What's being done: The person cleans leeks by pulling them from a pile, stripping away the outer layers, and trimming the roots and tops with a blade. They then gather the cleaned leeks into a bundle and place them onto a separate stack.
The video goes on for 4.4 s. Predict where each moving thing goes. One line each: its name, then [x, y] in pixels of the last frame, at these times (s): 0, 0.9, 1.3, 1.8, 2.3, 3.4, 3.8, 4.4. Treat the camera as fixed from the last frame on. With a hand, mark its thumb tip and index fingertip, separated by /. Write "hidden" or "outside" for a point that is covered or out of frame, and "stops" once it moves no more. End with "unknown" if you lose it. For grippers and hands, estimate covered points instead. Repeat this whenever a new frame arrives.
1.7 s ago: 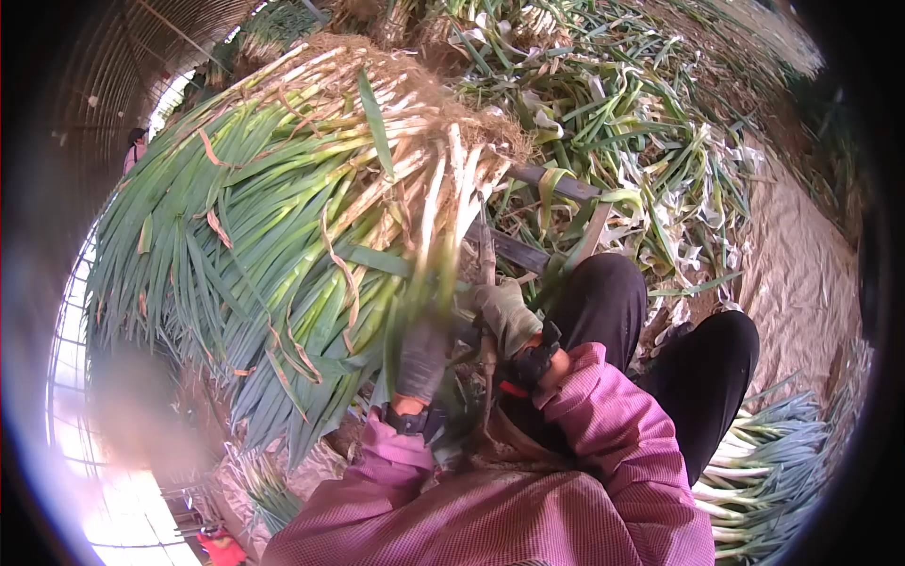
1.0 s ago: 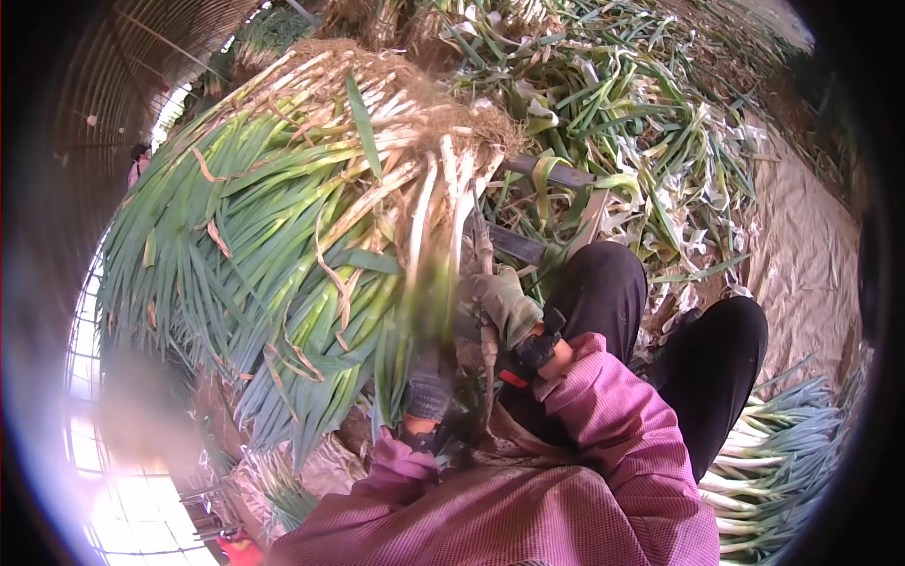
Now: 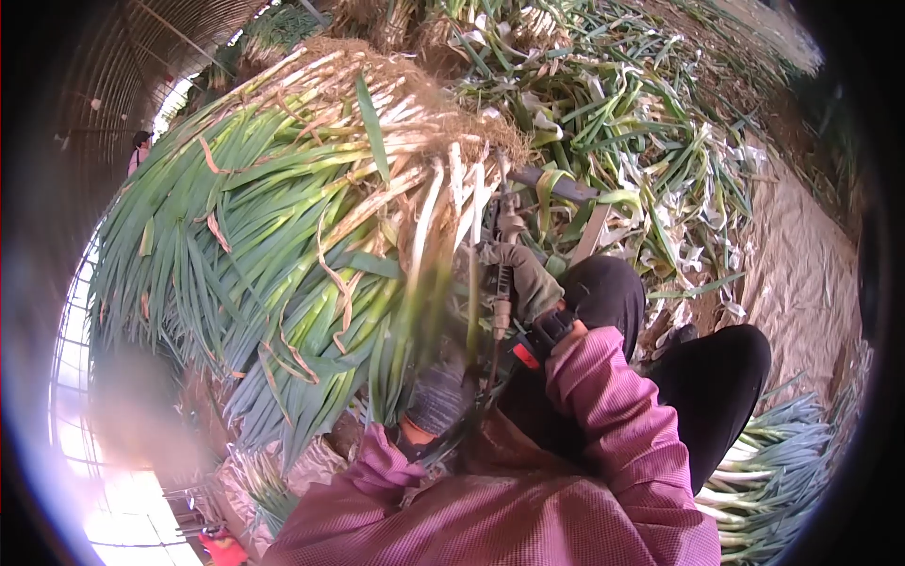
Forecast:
metal peeling tool with hose: [506, 241] [535, 291] [584, 250] [454, 368] [444, 373] [448, 301] [453, 296] [456, 279]
slender leek: [472, 269] [504, 303] [529, 282] stops
long white-stemmed leek: hidden hidden hidden [453, 265] [435, 290] [435, 290] [432, 287] [442, 292]
left hand: [468, 371]/[463, 347] [479, 161]/[453, 127] [415, 296]/[403, 276] [442, 343]/[435, 337] [429, 337]/[417, 321] [422, 398]/[421, 382] [421, 396]/[436, 389] [435, 404]/[431, 391]
right hand: [487, 258]/[479, 261] [509, 330]/[507, 308] [548, 277]/[545, 268] [430, 419]/[438, 409] [428, 437]/[433, 419] [430, 343]/[436, 339] [437, 333]/[444, 325] [435, 313]/[453, 311]

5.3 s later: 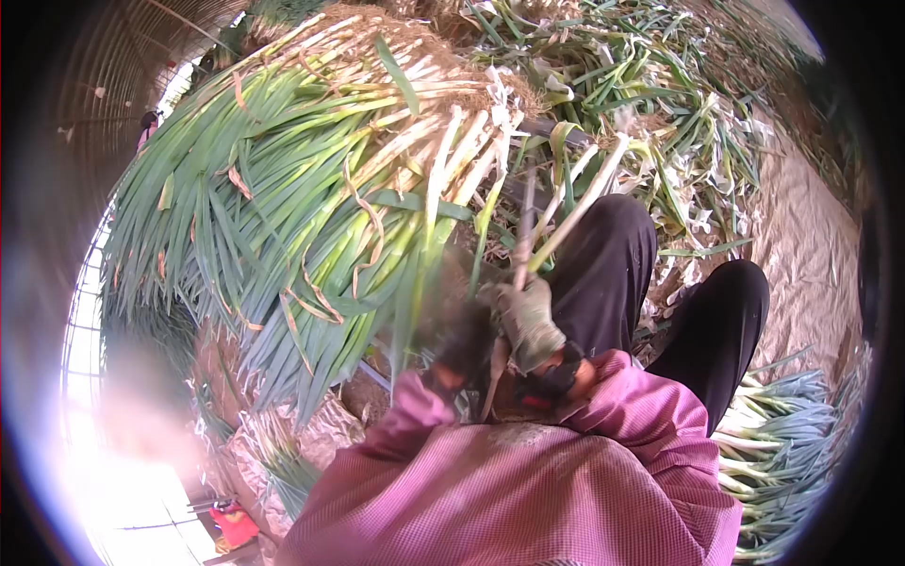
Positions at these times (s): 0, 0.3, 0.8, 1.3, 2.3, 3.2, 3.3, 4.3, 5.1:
metal peeling tool with hose: [525, 241] [439, 319] [460, 263] [477, 190] [472, 221] [476, 246] [482, 247] [463, 280] [482, 268]
long white-stemmed leek: [560, 235] [575, 217] stops
long white-stemmed leek: hidden [425, 225] [444, 202] [461, 183] [442, 198] [441, 254] [447, 256] [551, 224] [551, 224]
left hand: [492, 325]/[487, 291] [422, 294]/[411, 275] [441, 284]/[431, 274] [468, 251]/[471, 238] [426, 258]/[443, 263] [446, 343]/[444, 335] [450, 351]/[453, 342] [421, 247]/[406, 237] [456, 221]/[440, 203]
right hand: [489, 286]/[492, 284] [439, 376]/[440, 367] [444, 305]/[447, 301] [456, 222]/[462, 228] [453, 257]/[450, 249] [458, 290]/[460, 282] [465, 288]/[469, 276] [445, 319]/[451, 311] [459, 317]/[463, 300]

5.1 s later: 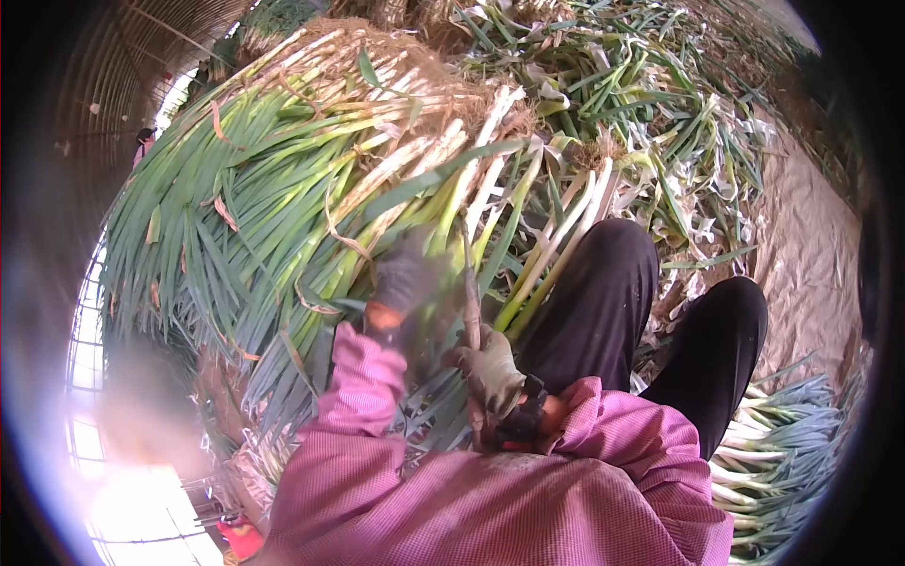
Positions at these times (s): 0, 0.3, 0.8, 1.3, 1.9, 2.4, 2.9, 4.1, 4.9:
metal peeling tool with hose: [472, 304] [471, 307] [466, 311] [483, 287] [479, 265] [477, 270] [473, 268] [473, 344] [489, 294]
thick white-stemmed leek: [445, 226] [450, 226] [454, 214] [462, 208] [460, 256] [460, 259] [455, 258] [470, 252] [480, 252]
left hand: [444, 254]/[427, 234] [433, 302]/[410, 275] [428, 240]/[417, 245] [456, 263]/[443, 254] [446, 349]/[434, 301] [450, 338]/[436, 304] [446, 402]/[434, 374] [440, 318]/[433, 326] [448, 344]/[442, 323]
right hand: [449, 357]/[454, 337] [446, 354]/[453, 335] [449, 360]/[454, 342] [459, 324]/[460, 316] [457, 309]/[460, 299] [450, 308]/[453, 305] [452, 290]/[462, 295] [443, 385]/[454, 383] [448, 340]/[455, 341]

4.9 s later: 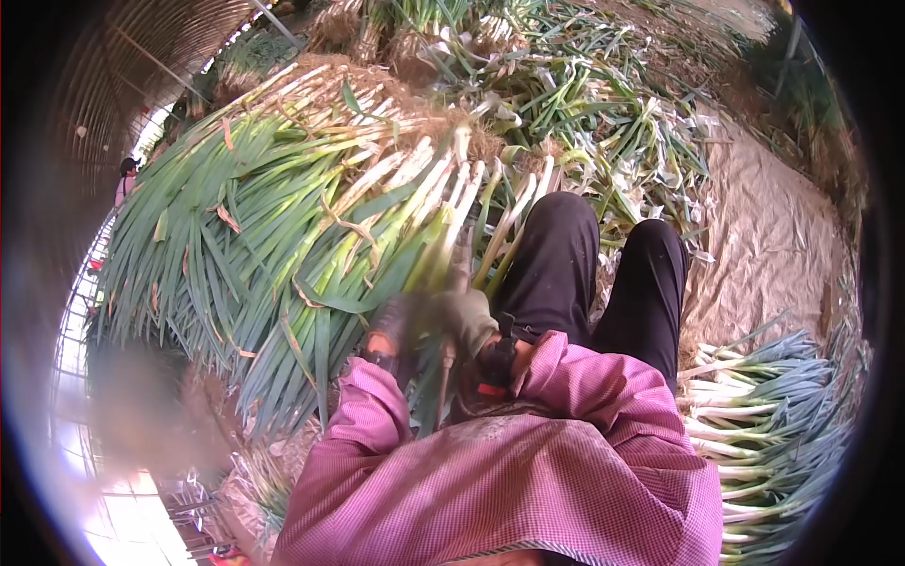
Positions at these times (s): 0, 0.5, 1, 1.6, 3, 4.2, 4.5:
metal peeling tool with hose: [460, 269] [457, 254] [455, 236] [458, 228] [482, 248] [478, 243] [437, 266]
thick white-stemmed leek: [450, 238] [449, 233] [444, 226] [443, 223] [466, 236] [490, 224] [477, 228]
left hand: [429, 318]/[422, 301] [426, 311]/[422, 305] [417, 304]/[422, 300] [394, 296]/[407, 297] [435, 334]/[434, 321] [437, 312]/[436, 289] [397, 268]/[390, 257]
right hand: [428, 309]/[434, 313] [426, 278]/[431, 291] [440, 248]/[443, 255] [438, 249]/[432, 252] [460, 261]/[462, 267] [455, 256]/[455, 260] [430, 288]/[434, 292]

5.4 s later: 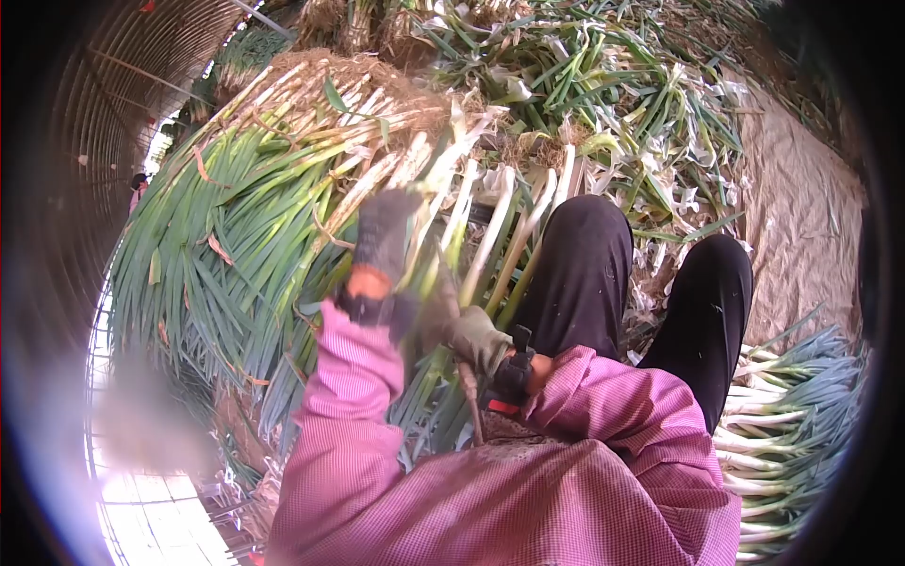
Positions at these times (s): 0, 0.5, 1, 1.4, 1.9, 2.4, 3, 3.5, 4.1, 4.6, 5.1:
metal peeling tool with hose: [445, 294] [490, 247] [458, 269] [457, 269] [450, 279] [461, 278] [467, 268] [457, 268] [524, 236] [483, 290] [582, 228]
pair of peeled leeks: [434, 226] [443, 223] [435, 215] [434, 249] [428, 264] [439, 281] [442, 262] [432, 272] [438, 275] [445, 253] [456, 262]
left hand: [423, 204]/[422, 203] [460, 178]/[449, 181] [438, 238]/[420, 232] [428, 275]/[420, 272] [414, 300]/[418, 293] [432, 344]/[426, 340] [435, 309]/[439, 307] [425, 319]/[437, 324] [457, 329]/[467, 322] [466, 322]/[475, 312] [445, 313]/[435, 309]
right hand: [433, 335]/[443, 337] [454, 261]/[452, 263] [433, 288]/[436, 284] [432, 304]/[442, 302] [427, 317]/[429, 309] [439, 307]/[443, 314] [444, 307]/[447, 305] [435, 305]/[434, 302] [495, 263]/[492, 278] [467, 316]/[469, 332] [572, 262]/[561, 268]

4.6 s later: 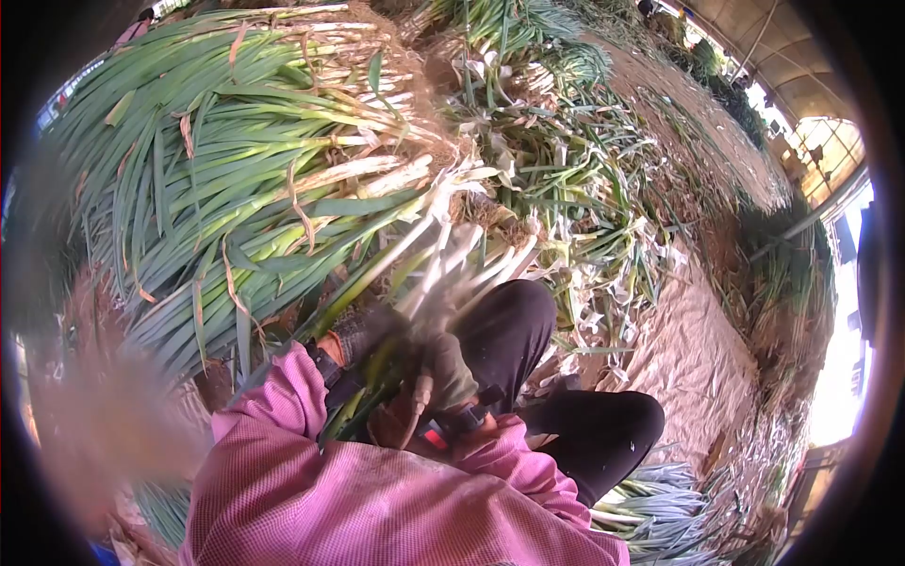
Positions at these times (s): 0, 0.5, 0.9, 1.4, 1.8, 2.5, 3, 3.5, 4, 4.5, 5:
metal peeling tool with hose: [441, 318] [548, 308] [562, 360] hidden hidden hidden hidden hidden hidden hidden hidden
thick white-stemmed leek: [441, 269] [441, 269] [441, 269] [441, 269] [441, 269] [441, 269] [441, 269] [429, 273] [417, 277] [404, 281] [407, 273]
pair of peeled leeks: [400, 269] [404, 281] [402, 262] [451, 294] [494, 313] [498, 360] [445, 353] [611, 444] outside hidden hidden
left hand: [393, 337]/[402, 331] [378, 321]/[366, 312] [378, 290]/[371, 275] [435, 329]/[428, 307] [449, 363]/[448, 334] [443, 398]/[445, 376] [400, 410]/[395, 402] [441, 405]/[457, 392] [352, 294]/[344, 277] [365, 323]/[355, 304] [362, 339]/[374, 340]
right hand: [418, 333]/[413, 348] [530, 328]/[517, 329] [553, 353]/[541, 359] [565, 328]/[581, 320] [564, 309]/[602, 266] [535, 276]/[538, 227] [619, 287]/[630, 255] [574, 452]/[580, 450] outside [629, 559]/[650, 562] [472, 205]/[495, 175]

